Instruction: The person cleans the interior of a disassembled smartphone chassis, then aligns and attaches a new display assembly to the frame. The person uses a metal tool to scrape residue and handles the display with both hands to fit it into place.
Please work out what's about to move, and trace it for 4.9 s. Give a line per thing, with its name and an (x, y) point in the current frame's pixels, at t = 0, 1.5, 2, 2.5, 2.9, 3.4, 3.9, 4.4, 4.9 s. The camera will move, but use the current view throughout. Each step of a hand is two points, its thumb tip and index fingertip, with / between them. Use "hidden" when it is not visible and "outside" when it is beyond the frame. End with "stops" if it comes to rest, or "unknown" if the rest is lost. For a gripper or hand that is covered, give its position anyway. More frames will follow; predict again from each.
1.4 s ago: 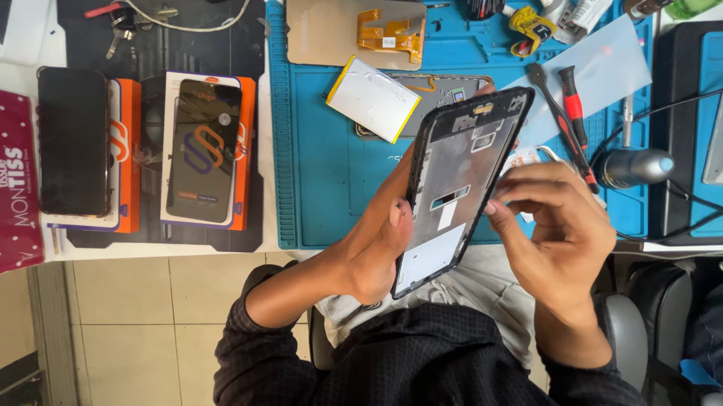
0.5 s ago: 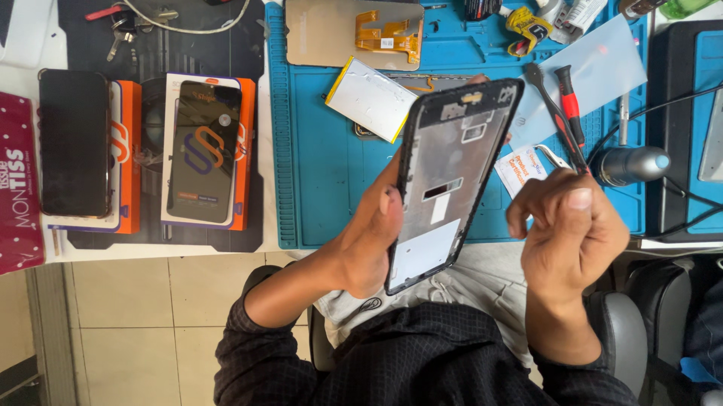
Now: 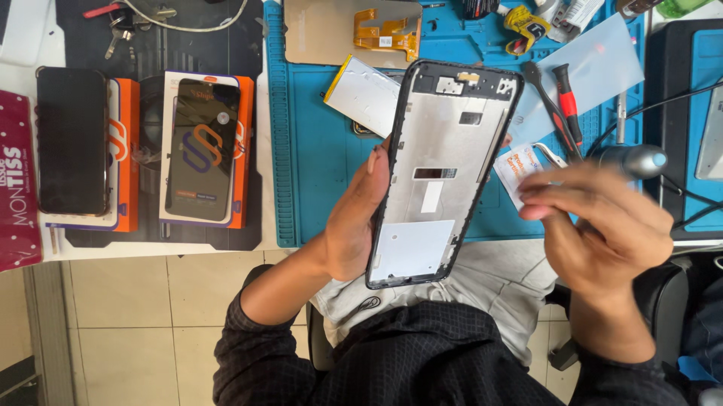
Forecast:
black smartphone chassis with silver inner plate: (441, 174) (431, 171) (415, 171) (411, 170) (409, 167) (406, 163) stops
left hand: (376, 150)/(459, 142) (359, 150)/(447, 129) (347, 170)/(408, 143) (333, 169)/(443, 149) (330, 156)/(440, 145) (329, 154)/(433, 147) (333, 154)/(435, 144) (333, 157)/(436, 142) (329, 166)/(428, 148)
right hand: (527, 185)/(538, 188) (517, 306)/(476, 195) (504, 344)/(457, 247) (501, 317)/(457, 210) (504, 343)/(455, 251) (489, 323)/(451, 221) (521, 313)/(484, 211) (508, 318)/(483, 220) (493, 253)/(489, 213)

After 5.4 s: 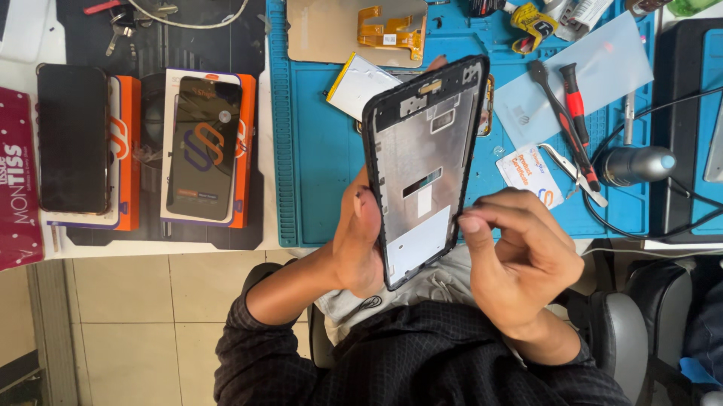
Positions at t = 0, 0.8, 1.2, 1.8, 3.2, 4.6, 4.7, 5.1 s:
black smartphone chassis with silver inner plate: (424, 175) (403, 164) (406, 163) (391, 155) (371, 153) (380, 146) (378, 147) (391, 153)
left hand: (359, 199)/(424, 165) (341, 189)/(395, 152) (343, 180)/(397, 145) (321, 157)/(405, 139) (290, 171)/(404, 142) (303, 143)/(414, 130) (297, 144)/(412, 123) (310, 151)/(421, 121)
right hand: (466, 214)/(476, 205) (454, 233)/(457, 223) (484, 225)/(477, 221) (468, 232)/(466, 229) (460, 236)/(467, 231) (474, 237)/(478, 234) (475, 240)/(479, 240) (528, 213)/(508, 207)

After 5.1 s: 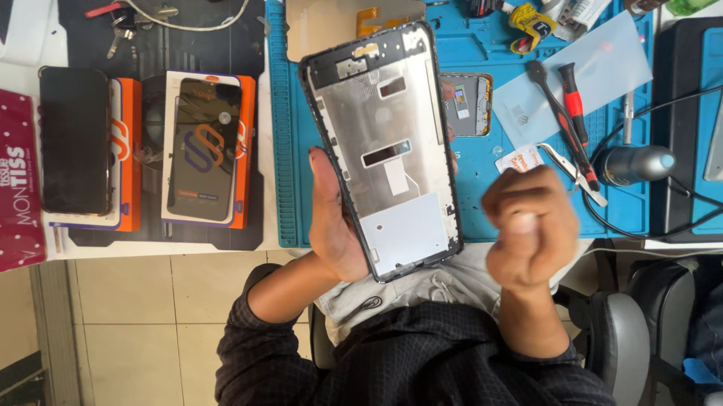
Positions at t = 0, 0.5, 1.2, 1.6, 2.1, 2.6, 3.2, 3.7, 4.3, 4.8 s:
black smartphone chassis with silver inner plate: (384, 152) (387, 142) (401, 147) (418, 153) (419, 150) (420, 154) (408, 148) (416, 151) (413, 149) (406, 143)
left hand: (303, 150)/(414, 119) (320, 143)/(415, 130) (338, 147)/(400, 127) (358, 140)/(417, 103) (357, 122)/(417, 106) (361, 131)/(425, 103) (348, 133)/(413, 114) (357, 151)/(403, 114) (354, 144)/(408, 119) (349, 140)/(395, 110)
right hand: (522, 210)/(503, 205) (530, 167)/(535, 171) (525, 187)/(518, 190) (484, 219)/(492, 176) (449, 329)/(442, 248) (447, 308)/(448, 236) (462, 322)/(456, 262) (452, 224)/(458, 208) (459, 210)/(461, 206) (487, 193)/(479, 206)

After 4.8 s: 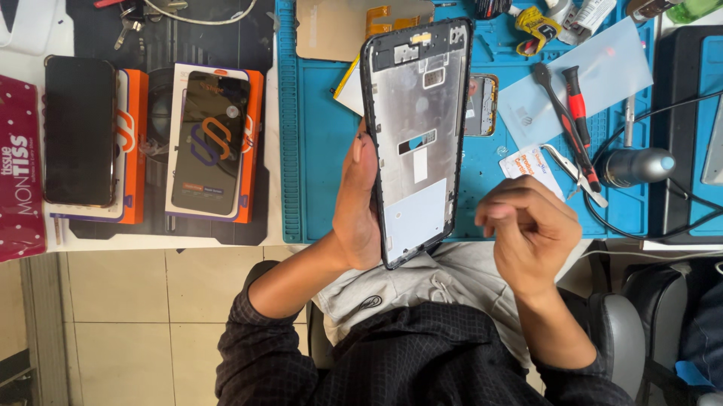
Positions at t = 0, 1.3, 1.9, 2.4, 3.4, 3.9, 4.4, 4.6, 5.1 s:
black smartphone chassis with silver inner plate: (418, 142) (401, 139) (393, 144) (393, 145) (394, 148) (384, 146) (336, 167) (337, 164) (377, 148)
left hand: (363, 138)/(408, 110) (341, 132)/(416, 101) (329, 148)/(407, 111) (327, 159)/(398, 132) (325, 156)/(426, 133) (306, 153)/(404, 102) (264, 220)/(323, 99) (265, 209)/(336, 93) (289, 148)/(394, 99)
right hand: (494, 194)/(486, 207) (445, 263)/(459, 204) (425, 285)/(457, 219) (422, 293)/(431, 248) (466, 289)/(469, 244) (480, 302)/(477, 215) (420, 335)/(429, 245) (483, 289)/(487, 226) (461, 232)/(476, 233)

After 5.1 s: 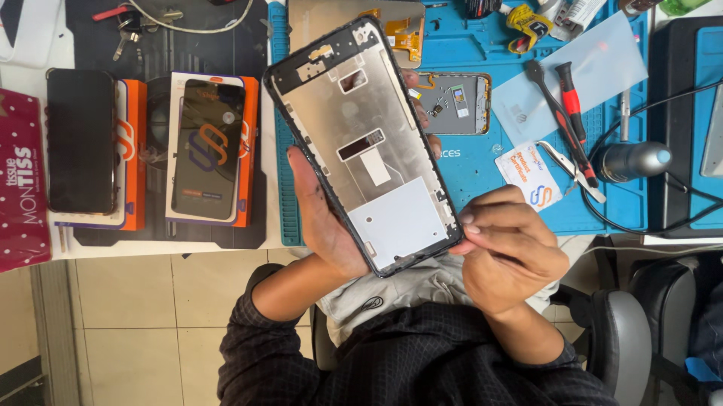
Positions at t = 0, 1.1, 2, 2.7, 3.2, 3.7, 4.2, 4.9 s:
black smartphone chassis with silver inner plate: (365, 148) (364, 132) (400, 143) (396, 151) (411, 156) (408, 147) stops
left hand: (277, 150)/(380, 98) (284, 115)/(372, 70) (336, 104)/(422, 92) (322, 149)/(423, 126) (347, 159)/(423, 137) (344, 147)/(425, 129) (344, 135)/(433, 129) (351, 145)/(394, 125)
right hand: (453, 229)/(468, 229) (492, 245)/(488, 231) (468, 220)/(472, 222) (564, 182)/(566, 179) (573, 203)/(570, 207) (541, 193)/(564, 195) (538, 194)/(558, 181) (552, 185)/(552, 183)

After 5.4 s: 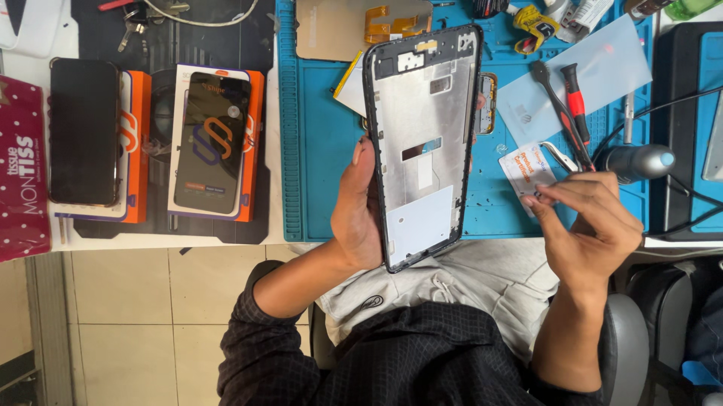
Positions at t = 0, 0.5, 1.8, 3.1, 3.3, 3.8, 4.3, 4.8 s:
black smartphone chassis with silver inner plate: (424, 148) (449, 162) (391, 140) (454, 167) (459, 169) (475, 184) (496, 206) (492, 206)
left hand: (363, 148)/(405, 125) (392, 140)/(461, 121) (316, 129)/(414, 104) (354, 134)/(478, 124) (361, 129)/(482, 129) (366, 135)/(497, 142) (439, 167)/(481, 153) (444, 162)/(489, 155)
right hand: (528, 195)/(546, 186) (582, 233)/(549, 184) (459, 337)/(458, 238) (595, 228)/(564, 223) (594, 249)/(572, 230) (568, 240)/(599, 199) (449, 301)/(489, 197) (462, 337)/(479, 216)

